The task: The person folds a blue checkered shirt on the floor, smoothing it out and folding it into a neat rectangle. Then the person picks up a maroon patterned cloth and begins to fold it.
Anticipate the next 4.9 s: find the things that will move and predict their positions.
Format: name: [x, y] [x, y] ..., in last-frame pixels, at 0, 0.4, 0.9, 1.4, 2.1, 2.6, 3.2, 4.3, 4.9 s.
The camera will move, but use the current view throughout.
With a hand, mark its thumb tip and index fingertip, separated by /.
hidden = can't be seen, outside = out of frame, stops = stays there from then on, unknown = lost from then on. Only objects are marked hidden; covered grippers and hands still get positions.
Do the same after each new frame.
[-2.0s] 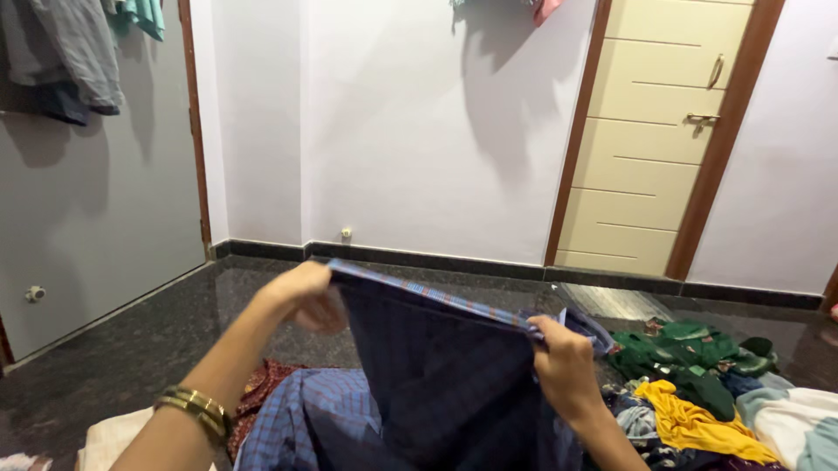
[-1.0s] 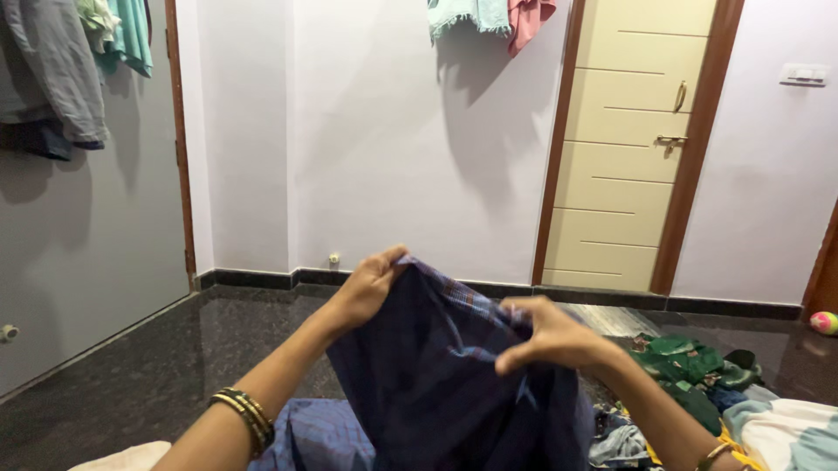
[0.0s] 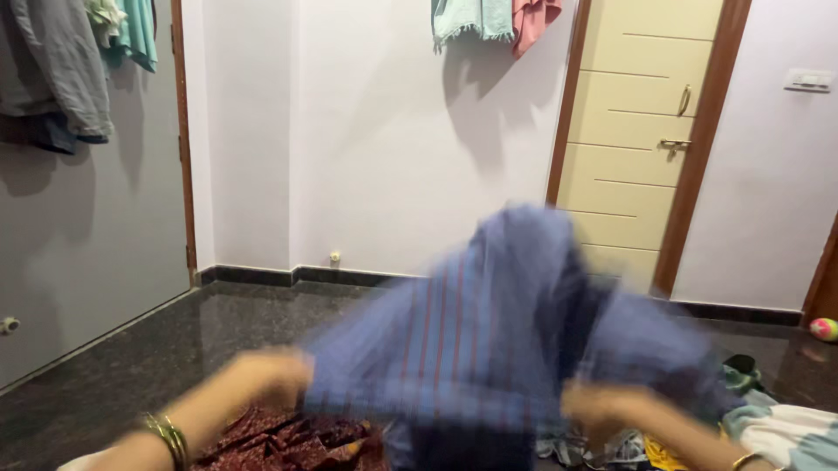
blue checkered cloth: [491, 340] [457, 360] outside [460, 236] [443, 333] [433, 386] [446, 432] [439, 398] [439, 389]
left hand: [276, 363]/[286, 357] [293, 263]/[306, 228] outside [350, 181]/[336, 168] [319, 287]/[337, 250] [318, 453]/[321, 449] outside [233, 416]/[225, 408] [223, 331]/[221, 334]
right hand: [551, 368]/[549, 356] [592, 272]/[588, 257] outside [556, 238]/[561, 219] [563, 305]/[556, 289] outside/[537, 451] outside [677, 403]/[707, 418] [613, 366]/[607, 362]

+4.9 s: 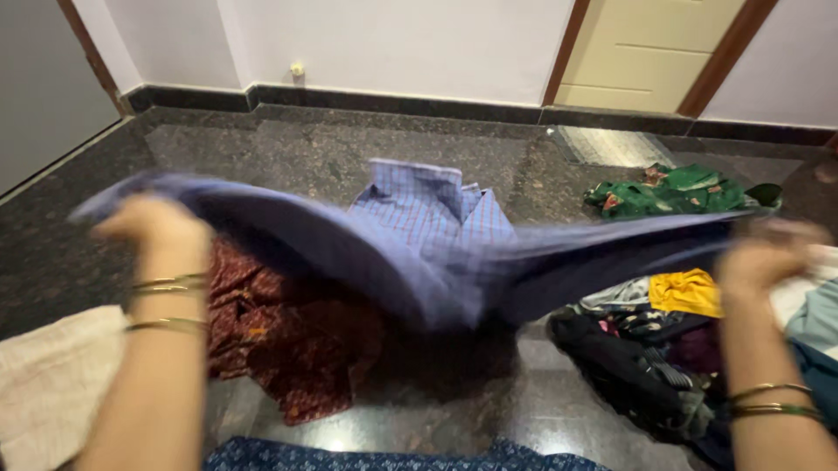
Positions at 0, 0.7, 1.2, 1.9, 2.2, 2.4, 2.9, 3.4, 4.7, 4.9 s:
blue checkered cloth: [432, 255] [430, 208] [383, 230] [365, 240] [348, 233] [405, 220] [425, 276] [415, 275] [331, 258] [294, 256]
left hand: [145, 189]/[147, 191] [322, 288]/[318, 292] [392, 292]/[377, 225] [295, 235]/[307, 221] [155, 185]/[173, 178] [155, 190]/[169, 182] [290, 206]/[294, 204] [339, 220]/[344, 215] outside outside
right hand: [649, 227]/[642, 223] [477, 292]/[507, 305] [443, 262]/[447, 257] [432, 288]/[436, 275] [515, 269]/[512, 272] [649, 170]/[646, 160] [530, 358]/[532, 339] [418, 348]/[442, 293] [505, 292]/[508, 278] [524, 285]/[530, 276]

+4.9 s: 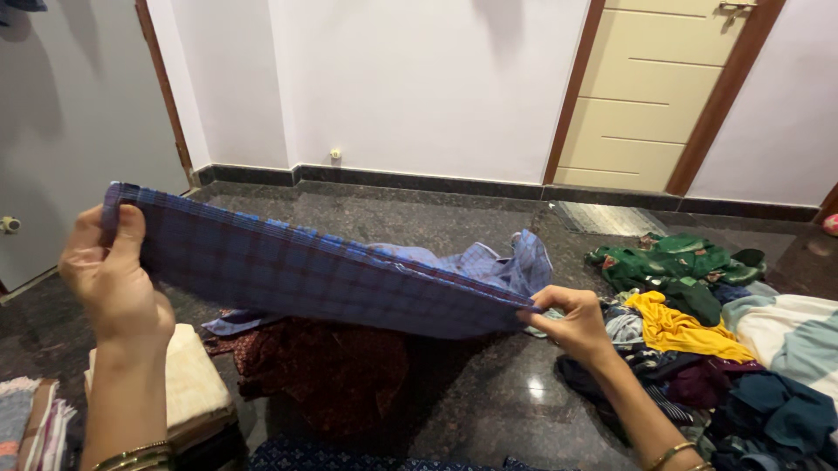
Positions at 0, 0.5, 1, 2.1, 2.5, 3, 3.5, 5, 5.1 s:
blue checkered cloth: [347, 277] [346, 314] [396, 329] [524, 230] [457, 324] [442, 316] [437, 301] [411, 325] [413, 315]
left hand: [131, 208]/[134, 212] [126, 196]/[132, 208] [409, 293]/[417, 286] [377, 265]/[397, 254] [384, 331]/[384, 310] [388, 295]/[388, 288] [362, 279]/[359, 271] [371, 262]/[370, 254] [362, 264]/[362, 255]
right hand: [521, 316]/[526, 309] [476, 334]/[474, 332] [423, 291]/[418, 277] [660, 228]/[665, 206] [550, 445]/[543, 419] [447, 400]/[456, 385] [545, 345]/[541, 337] [488, 379]/[489, 352] [531, 333]/[533, 316]

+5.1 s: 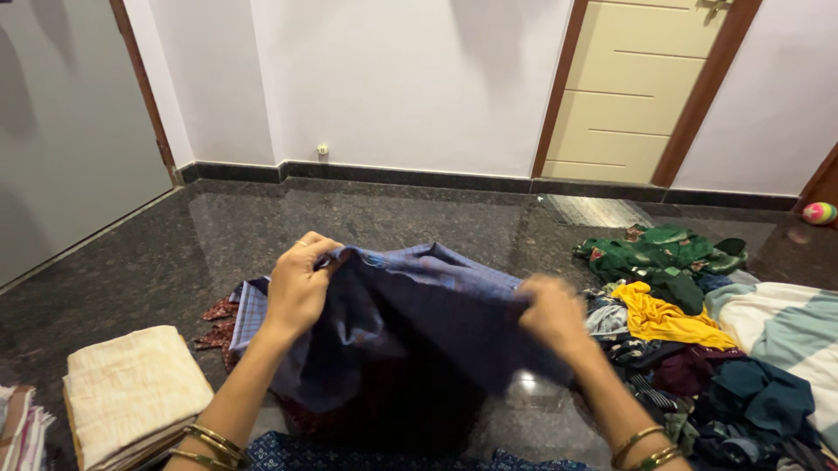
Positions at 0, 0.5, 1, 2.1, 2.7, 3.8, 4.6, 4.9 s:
blue checkered cloth: [399, 307] [389, 311] [385, 332] [399, 302] [391, 277] [364, 307] [364, 288] [381, 275]
left hand: [347, 257]/[347, 247] [309, 322]/[319, 302] [323, 321]/[327, 307] [391, 227]/[389, 225] [345, 195]/[348, 194] [318, 259]/[325, 260] [237, 216]/[241, 208] [239, 229]/[250, 218]
right hand: [518, 324]/[520, 307] [550, 377]/[549, 367] [506, 403]/[512, 384] [476, 363]/[471, 350] [489, 347]/[494, 340] [388, 354]/[400, 314] [505, 317]/[509, 309] [577, 266]/[583, 257]

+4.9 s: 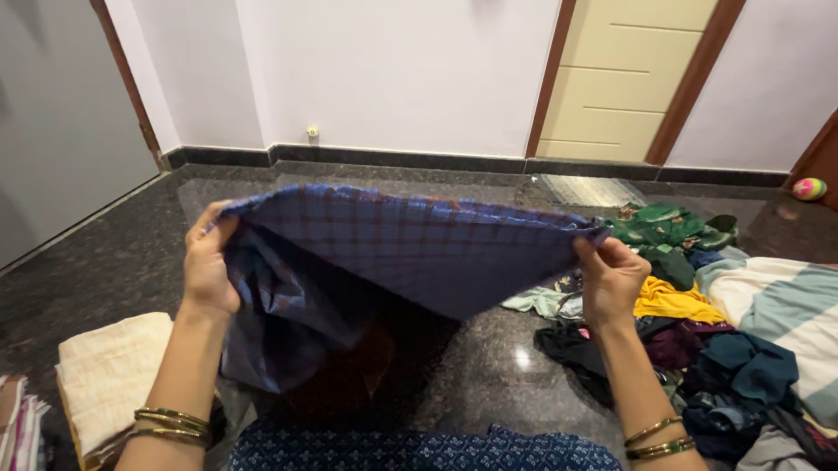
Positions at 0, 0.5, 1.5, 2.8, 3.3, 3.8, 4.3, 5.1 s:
blue checkered cloth: [380, 262] [391, 260] [424, 301] [395, 312] [387, 306] [377, 247] [402, 300] [393, 323]
left hand: [231, 219]/[242, 208] [284, 222]/[287, 209] [485, 451]/[472, 432] [449, 257]/[455, 261] [278, 201]/[279, 193] [237, 164]/[240, 163] [359, 216]/[362, 214] [441, 274]/[448, 269]
right hand: [576, 245]/[582, 236] [615, 228]/[614, 228] [534, 243]/[541, 243] [430, 332]/[422, 319] [472, 373]/[457, 348] [582, 290]/[567, 279] [549, 374]/[558, 344] [459, 283]/[460, 273]

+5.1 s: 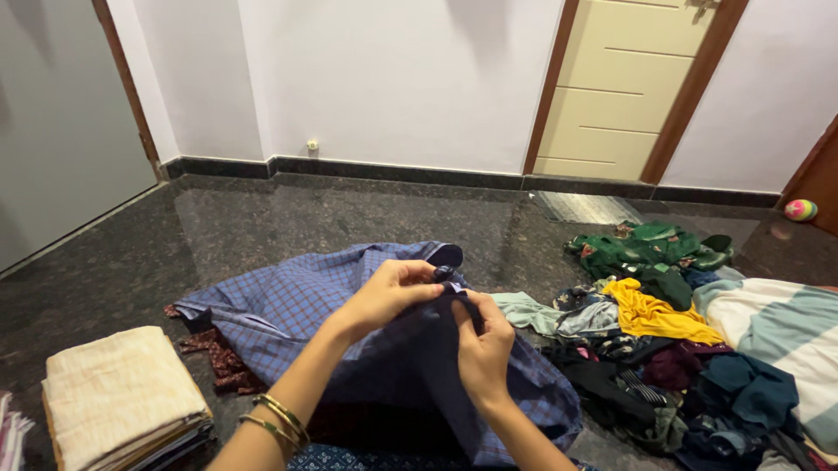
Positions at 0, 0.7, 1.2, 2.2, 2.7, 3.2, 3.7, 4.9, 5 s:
blue checkered cloth: [386, 340] [383, 345] [389, 342] [376, 324] [367, 326] [370, 313] [373, 326] [360, 302] [364, 299]
left hand: [435, 292]/[442, 287] [438, 302]/[447, 300] [438, 299]/[439, 306] [363, 230]/[369, 231] [359, 220]/[363, 221] [305, 197]/[309, 195] [351, 222]/[353, 218] [295, 226]/[313, 208] [296, 223]/[313, 209]
right hand: [453, 302]/[454, 291] [440, 309]/[442, 299] [450, 297]/[459, 296] [424, 381]/[426, 370] [420, 370]/[417, 346] [440, 354]/[453, 345] [440, 301]/[445, 301] [510, 320]/[530, 329] [514, 319]/[529, 311]

